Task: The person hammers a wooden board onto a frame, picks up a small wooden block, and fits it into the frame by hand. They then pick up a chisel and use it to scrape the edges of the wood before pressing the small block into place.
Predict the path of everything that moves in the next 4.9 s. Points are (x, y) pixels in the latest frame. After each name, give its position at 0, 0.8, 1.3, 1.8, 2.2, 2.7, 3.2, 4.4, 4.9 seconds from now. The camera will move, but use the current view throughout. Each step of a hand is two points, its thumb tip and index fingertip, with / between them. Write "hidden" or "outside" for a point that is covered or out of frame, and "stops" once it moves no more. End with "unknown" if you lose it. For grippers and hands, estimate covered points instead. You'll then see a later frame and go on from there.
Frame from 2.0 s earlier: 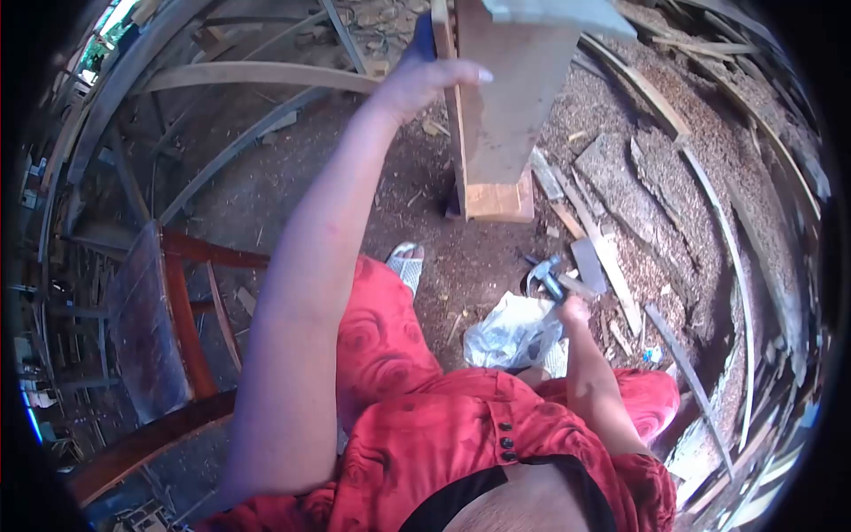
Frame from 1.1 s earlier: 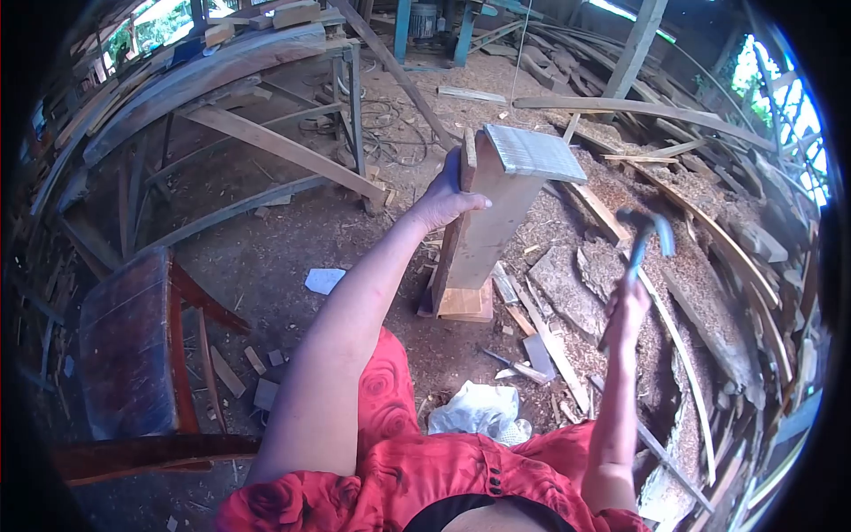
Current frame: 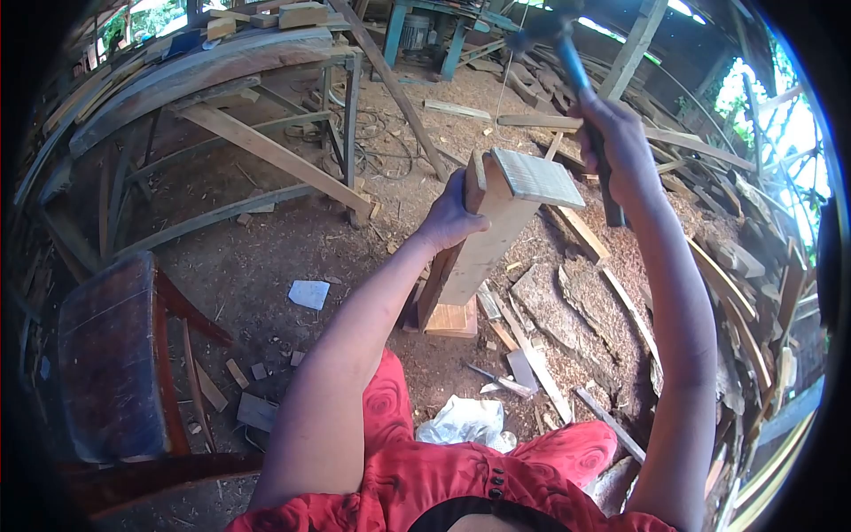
claw hammer with blue handle: (582, 90) (534, 152) (528, 151) (531, 159) (596, 85) (599, 87) (580, 112) (649, 203) (576, 357)
wooden frame with side board: (480, 242) (480, 242) (480, 242) (481, 238) (482, 240) (483, 242) (482, 242) (494, 241) (505, 247)
left hand: (486, 224)/(471, 171) (486, 223)/(468, 170) (488, 224)/(465, 168) (488, 222)/(468, 169) (488, 222)/(470, 171) (488, 223)/(472, 173) (486, 222)/(472, 174) (489, 223)/(475, 177) (494, 228)/(482, 197)
right hand: (579, 103)/(572, 122) (538, 149)/(549, 178) (526, 153)/(537, 185) (535, 153)/(544, 177) (587, 81)/(578, 114) (582, 86)/(575, 116) (579, 102)/(572, 135) (644, 191)/(625, 214) (567, 353)/(557, 362)

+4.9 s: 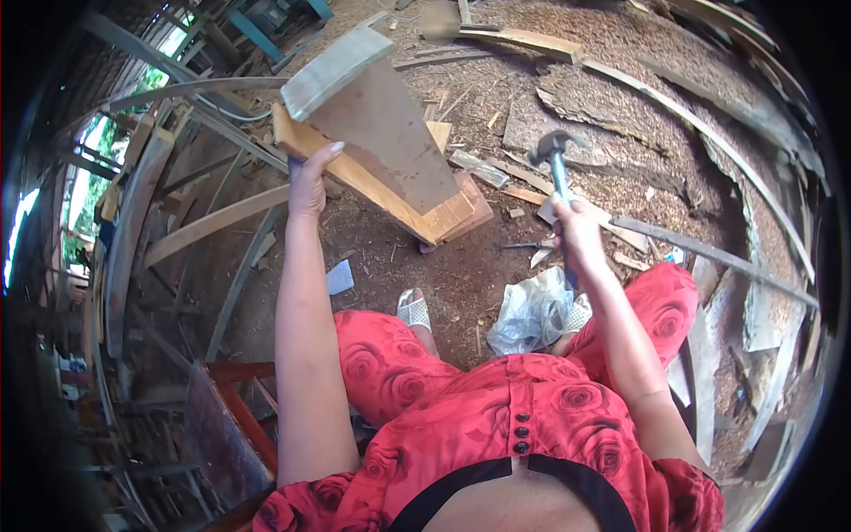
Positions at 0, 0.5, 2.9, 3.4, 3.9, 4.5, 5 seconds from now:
claw hammer with blue handle: (564, 197) (522, 265) (525, 258) stops
wooden frame with side board: (379, 146) (375, 145) (407, 225) (405, 229) (444, 229) (443, 200) (385, 197)
right hand: (552, 196)/(549, 212) (504, 220)/(520, 213) (455, 187)/(454, 113) (436, 187)/(438, 112) (423, 195)/(444, 108) (477, 194)/(491, 123) (514, 125)/(513, 94)

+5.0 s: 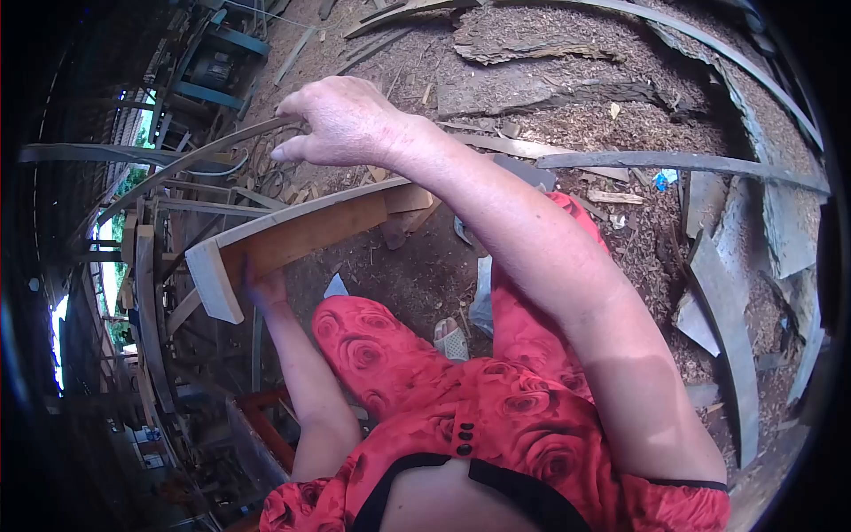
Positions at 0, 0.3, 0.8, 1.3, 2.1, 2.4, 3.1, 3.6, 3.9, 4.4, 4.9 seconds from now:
claw hammer with blue handle: (461, 231) (461, 231) (461, 231) (461, 231) (461, 231) (461, 231) (461, 231) (461, 231) (461, 231) (452, 237) (348, 209)
wooden frame with side board: (308, 223) (307, 224) (291, 231) (290, 212) (291, 201) (283, 208) (267, 212) (252, 229) (239, 227) (231, 226) (226, 232)
left hand: (247, 259)/(249, 240) (242, 259)/(247, 242) (234, 254)/(241, 236) (228, 239)/(235, 225) (227, 252)/(231, 224) (219, 255)/(216, 229) (232, 244)/(212, 222) (228, 244)/(200, 227) (219, 239)/(199, 210) (219, 229)/(202, 202) (211, 237)/(195, 206)
right hand: (281, 158)/(291, 118) (295, 174)/(296, 137) (312, 218)/(287, 183) (293, 204)/(296, 189) (298, 176)/(308, 157) (291, 181)/(299, 146) (284, 195)/(284, 143) (405, 192)/(401, 166) (495, 223)/(496, 202) (498, 234)/(498, 222) (421, 185)/(428, 187)

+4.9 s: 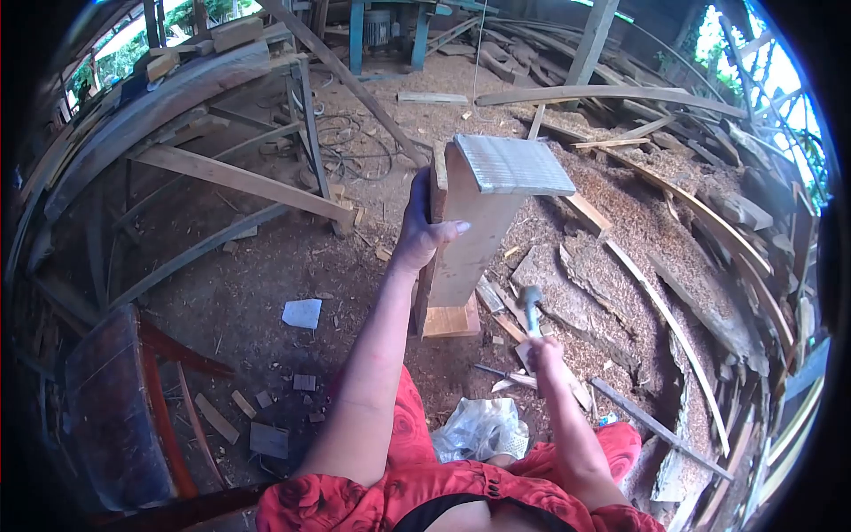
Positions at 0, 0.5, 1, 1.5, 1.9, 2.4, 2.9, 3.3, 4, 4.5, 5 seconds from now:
claw hammer with blue handle: (535, 330) (598, 117) (467, 113) (462, 121) (476, 90) (524, 8) (497, 20) (473, 129) (484, 120) (487, 137) (509, 64)
wooden frame with side board: (468, 239) (461, 248) (449, 247) (450, 251) (453, 250) stops
right hand: (533, 338)/(535, 343) (603, 130)/(592, 160) (494, 119)/(514, 151) (493, 131)/(517, 166) (497, 110)/(516, 145) (521, 32)/(521, 78) (511, 31)/(522, 85) (489, 129)/(515, 172) (507, 122)/(526, 167) (497, 133)/(520, 171) (507, 84)/(522, 130)

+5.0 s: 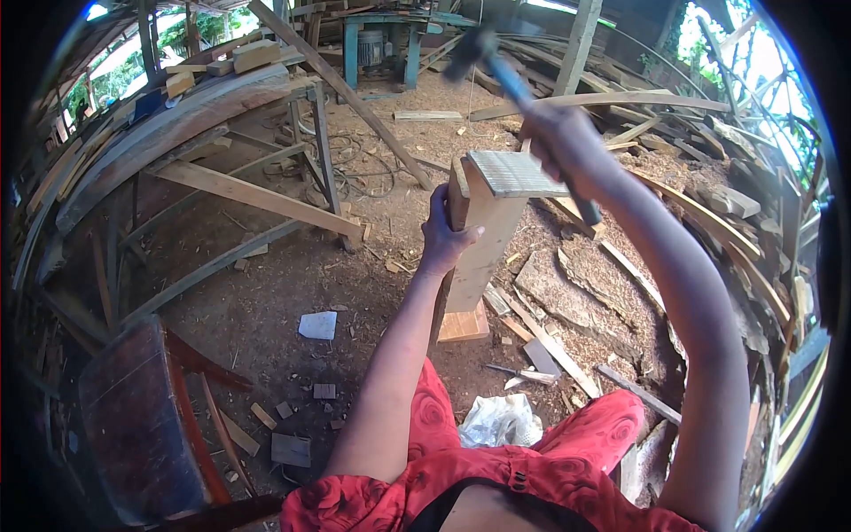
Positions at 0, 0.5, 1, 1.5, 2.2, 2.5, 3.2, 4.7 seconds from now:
claw hammer with blue handle: (524, 101) (537, 97) (556, 75) (535, 95) (512, 132) (517, 119) (545, 82) (510, 147)
right hand: (517, 112)/(529, 147) (537, 103)/(543, 148) (557, 83)/(555, 129) (532, 101)/(541, 142) (507, 115)/(523, 153) (519, 115)/(531, 153) (544, 82)/(540, 126) (503, 147)/(524, 180)

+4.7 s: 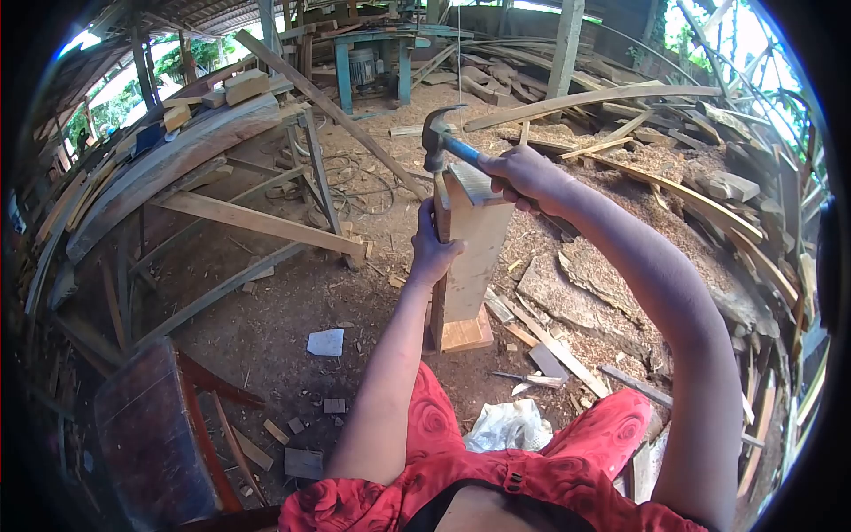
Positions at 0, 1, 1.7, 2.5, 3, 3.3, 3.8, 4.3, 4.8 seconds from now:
claw hammer with blue handle: (479, 160) (511, 125) (610, 316) (566, 361) (576, 346) (569, 337) stops
wooden frame with side board: (468, 258) (470, 255) (481, 256) (435, 273) (365, 302) (349, 309) (408, 309) (421, 286) (427, 289)
left hand: (464, 241)/(436, 196) (464, 240)/(436, 197) (462, 245)/(443, 209) (388, 280)/(381, 251) (295, 303)/(283, 277) (282, 322)/(267, 301) (284, 333)/(275, 324) (271, 338)/(259, 318) (259, 348)/(252, 321)
right hand: (477, 160)/(500, 189) (497, 140)/(509, 173) (589, 313)/(584, 325) (546, 372)/(555, 372) (536, 333)/(546, 327) (489, 322)/(492, 316) (496, 297)/(489, 289) (532, 274)/(523, 261) (560, 280)/(544, 259)

